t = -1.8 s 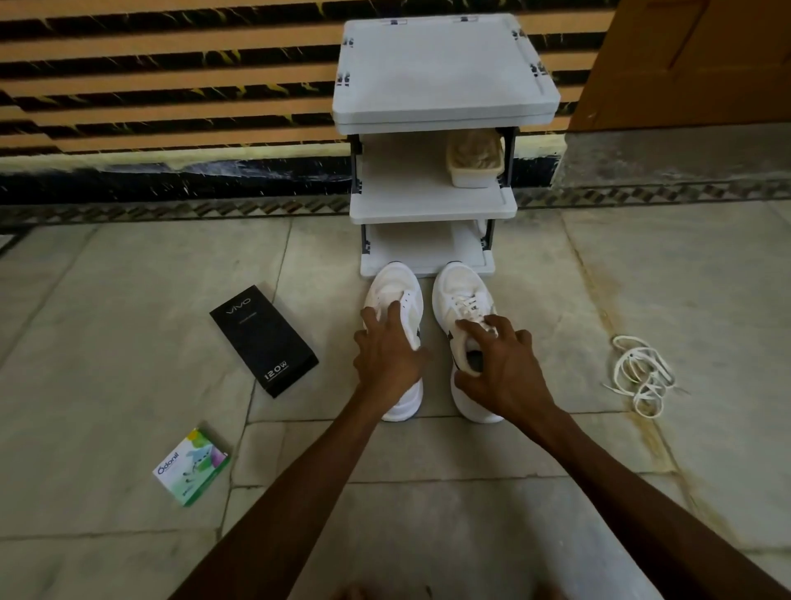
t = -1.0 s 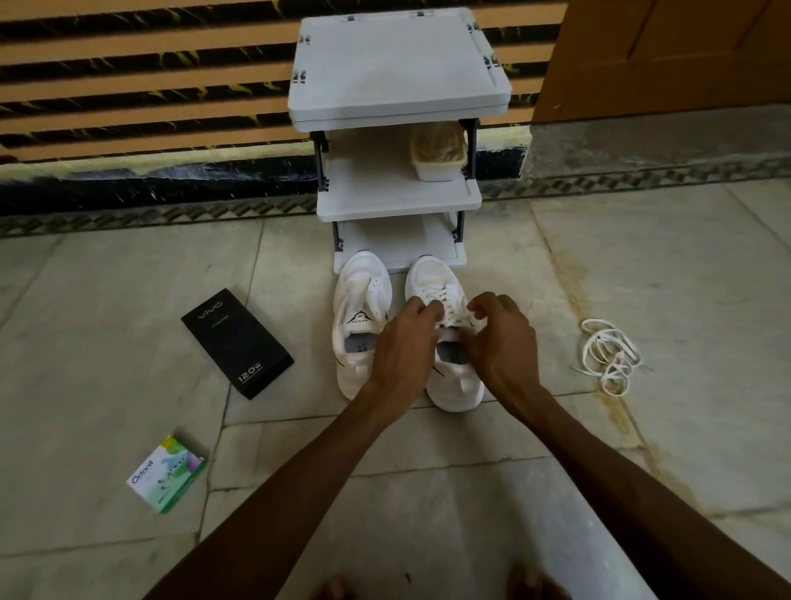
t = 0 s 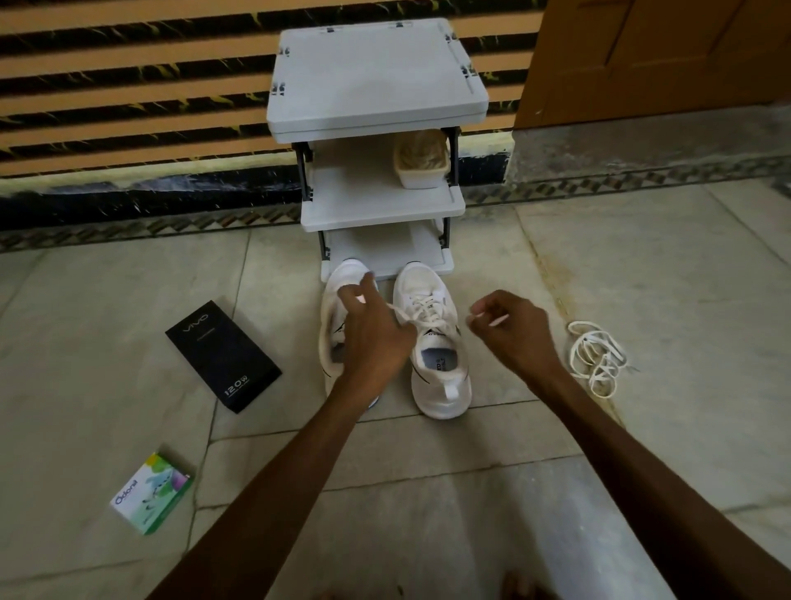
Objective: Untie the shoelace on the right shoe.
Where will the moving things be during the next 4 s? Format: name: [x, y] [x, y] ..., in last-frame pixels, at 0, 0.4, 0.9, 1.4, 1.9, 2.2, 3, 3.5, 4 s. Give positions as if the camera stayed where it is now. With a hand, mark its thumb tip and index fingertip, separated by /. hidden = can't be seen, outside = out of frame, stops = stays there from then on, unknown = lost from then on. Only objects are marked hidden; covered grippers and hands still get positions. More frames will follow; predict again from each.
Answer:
left hand: [409, 320]/[372, 274] [422, 336]/[403, 287] [423, 327]/[404, 281] [418, 330]/[399, 299] [417, 331]/[403, 297] [418, 330]/[405, 299] [418, 335]/[406, 307] [415, 335]/[399, 306] [423, 342]/[436, 320]
right hand: [469, 318]/[476, 312] [476, 290]/[480, 296] [431, 351]/[455, 307] [438, 352]/[436, 317] [461, 344]/[463, 344] [435, 333]/[443, 327] [448, 303]/[440, 308] [450, 294]/[450, 296] [454, 338]/[461, 337]

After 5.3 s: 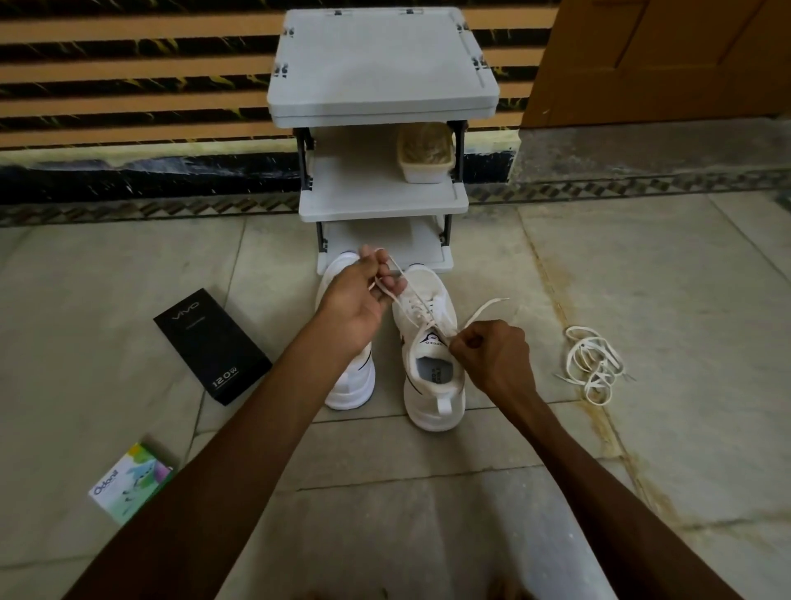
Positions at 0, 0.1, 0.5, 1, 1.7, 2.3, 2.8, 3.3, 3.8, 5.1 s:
white sneaker with lace: [429, 348] [430, 348] [428, 348] [429, 358] stops
white shoelace: [419, 307] [416, 308] [417, 299] [434, 322] [436, 333] [447, 316] [420, 330] [439, 325] [435, 327] [431, 332]
left hand: [378, 253]/[388, 255] [372, 255]/[388, 253] [397, 275]/[406, 269] [407, 335]/[389, 294] [401, 346]/[388, 311] [405, 346]/[398, 313] [412, 343]/[398, 313] [414, 348]/[406, 352] [412, 348]/[416, 330] [413, 298]/[426, 297]
right hand: [456, 340]/[458, 347] [455, 340]/[457, 348] [451, 342]/[460, 352] [459, 345]/[466, 366] [447, 349]/[456, 345] [486, 291]/[484, 286] [428, 343]/[426, 339] [467, 312]/[459, 310] [483, 301]/[475, 301] [448, 347]/[453, 354]

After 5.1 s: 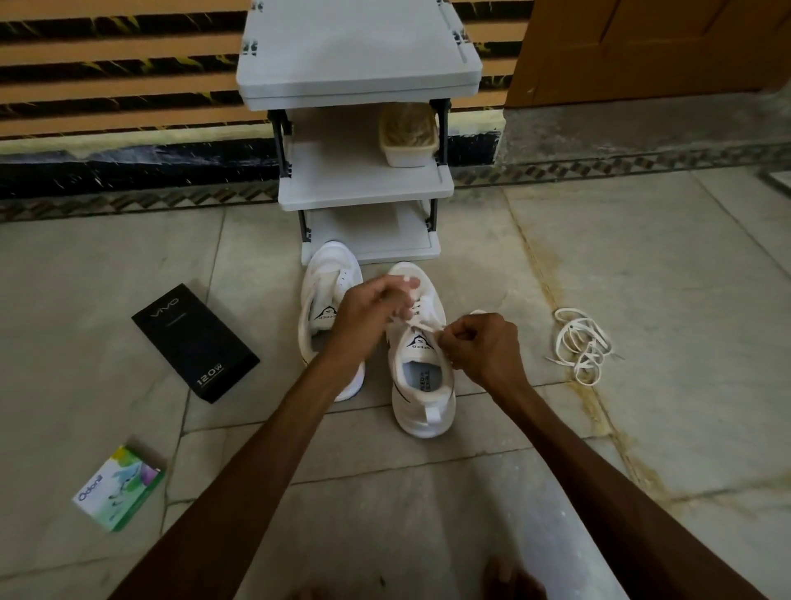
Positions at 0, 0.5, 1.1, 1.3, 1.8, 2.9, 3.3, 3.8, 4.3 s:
white shoelace: [419, 320] [407, 305] [408, 306] [407, 310] [408, 326] [408, 323] [411, 330] [397, 330] [403, 329]
left hand: [400, 286]/[413, 285] [395, 281]/[400, 279] [390, 275]/[402, 269] [392, 288]/[403, 301] [381, 313]/[383, 320] [405, 338]/[384, 308] [393, 344]/[370, 320] [345, 323]/[314, 292] [400, 339]/[391, 340]
right hand: [438, 335]/[442, 342] [439, 334]/[442, 342] [443, 332]/[448, 345] [439, 333]/[445, 342] [436, 348]/[447, 350] [410, 340]/[420, 315] [435, 344]/[447, 324] [428, 362]/[411, 331] [423, 344]/[410, 332]

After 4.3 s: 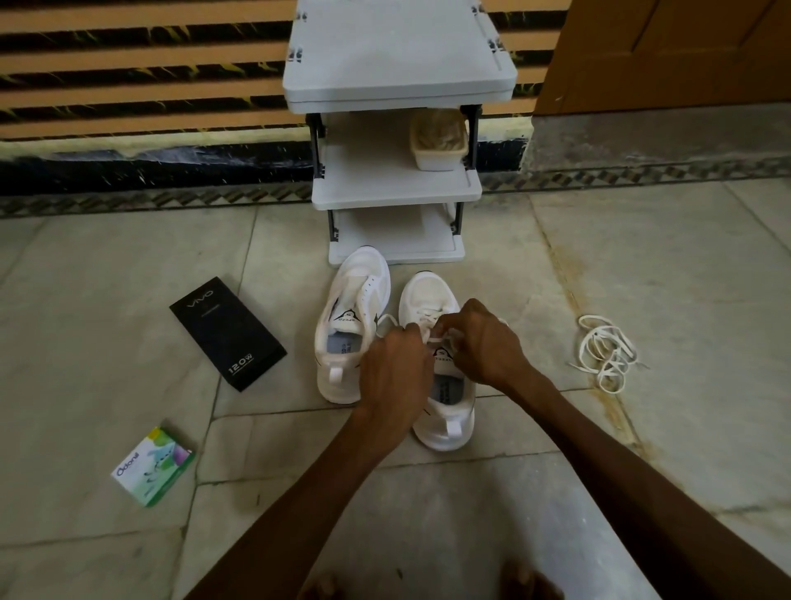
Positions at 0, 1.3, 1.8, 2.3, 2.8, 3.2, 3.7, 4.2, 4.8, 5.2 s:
white shoelace: [428, 328] [422, 332] [463, 310] [433, 327] [449, 335] [446, 329] [444, 322] [437, 317] [431, 312] [434, 326]
left hand: [426, 337]/[416, 337] [422, 336]/[417, 346] [421, 343]/[419, 348] [422, 337]/[419, 337] [441, 351]/[447, 327] [460, 336]/[449, 343] [452, 303]/[451, 293] [422, 266]/[441, 262] [412, 270]/[414, 261] [428, 270]/[432, 298]
right hand: [447, 343]/[435, 331] [430, 330]/[434, 328] [484, 282]/[488, 286] [446, 315]/[452, 325] [456, 338]/[464, 347] [464, 347]/[465, 350] [460, 347]/[464, 349] [464, 349]/[466, 352] [466, 350]/[471, 355] [467, 350]/[472, 355]

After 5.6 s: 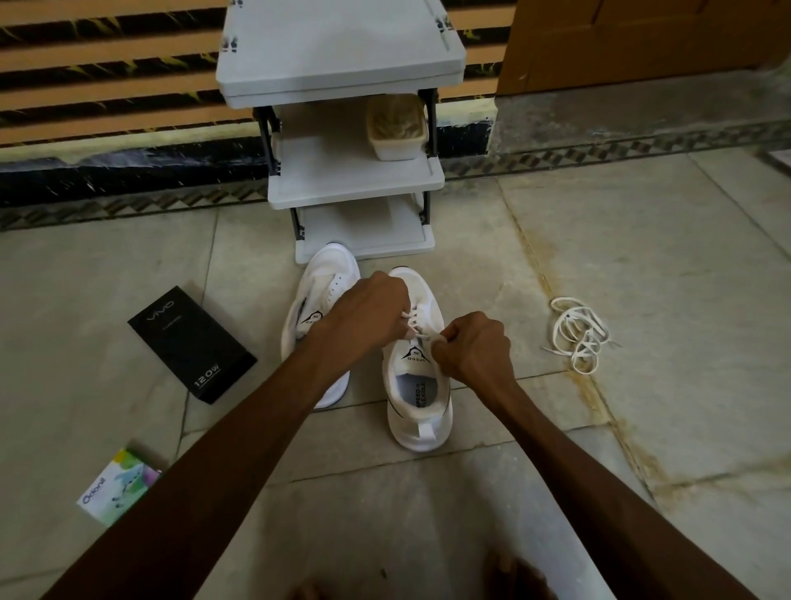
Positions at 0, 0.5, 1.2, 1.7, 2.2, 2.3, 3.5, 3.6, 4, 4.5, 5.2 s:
white shoelace: [415, 324] [395, 315] [408, 323] [402, 329] [407, 332] [403, 333] [444, 308] [453, 318] [452, 330] [440, 337] [433, 333]
left hand: [415, 326]/[401, 304] [391, 284]/[381, 265] [393, 331]/[378, 290] [391, 337]/[375, 301] [397, 338]/[381, 301] [401, 337]/[381, 300] [392, 341]/[397, 316] [392, 339]/[391, 312] [405, 348]/[417, 326] [424, 346]/[427, 333] [421, 333]/[410, 337]
right hand: [434, 343]/[443, 347] [437, 343]/[440, 345] [433, 346]/[442, 316] [421, 360]/[408, 337] [417, 348]/[418, 315] [408, 345]/[413, 325] [486, 278]/[488, 269] [500, 275]/[504, 274] [467, 299]/[473, 282] [425, 344]/[435, 349] [443, 348]/[442, 354]

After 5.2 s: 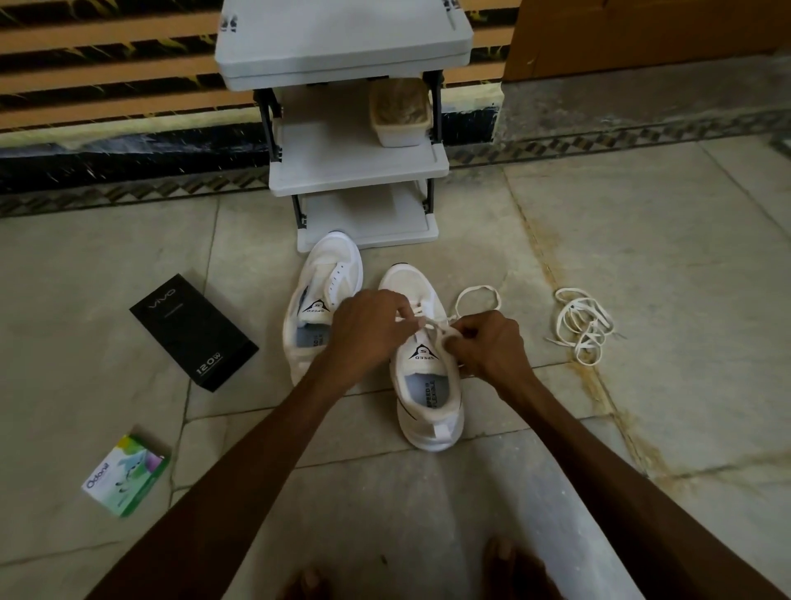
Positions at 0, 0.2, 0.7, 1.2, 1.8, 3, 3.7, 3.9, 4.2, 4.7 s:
white shoelace: [436, 323] [423, 314] [436, 322] [430, 318] [423, 313] [401, 315] [403, 316] [417, 305] [428, 305] [442, 284]
left hand: [424, 322]/[412, 327] [411, 277]/[419, 286] [435, 319]/[430, 321] [420, 285]/[407, 279] [379, 252]/[389, 263] [389, 327]/[372, 300] [402, 325]/[380, 298] [392, 330]/[378, 299] stops
right hand: [445, 338]/[444, 344] [453, 340]/[449, 344] [448, 341]/[446, 345] [449, 342]/[448, 348] [453, 340]/[456, 348] [421, 362]/[403, 316] [407, 324]/[407, 315] [444, 282]/[442, 274] [436, 271]/[422, 278] [463, 240]/[466, 230]

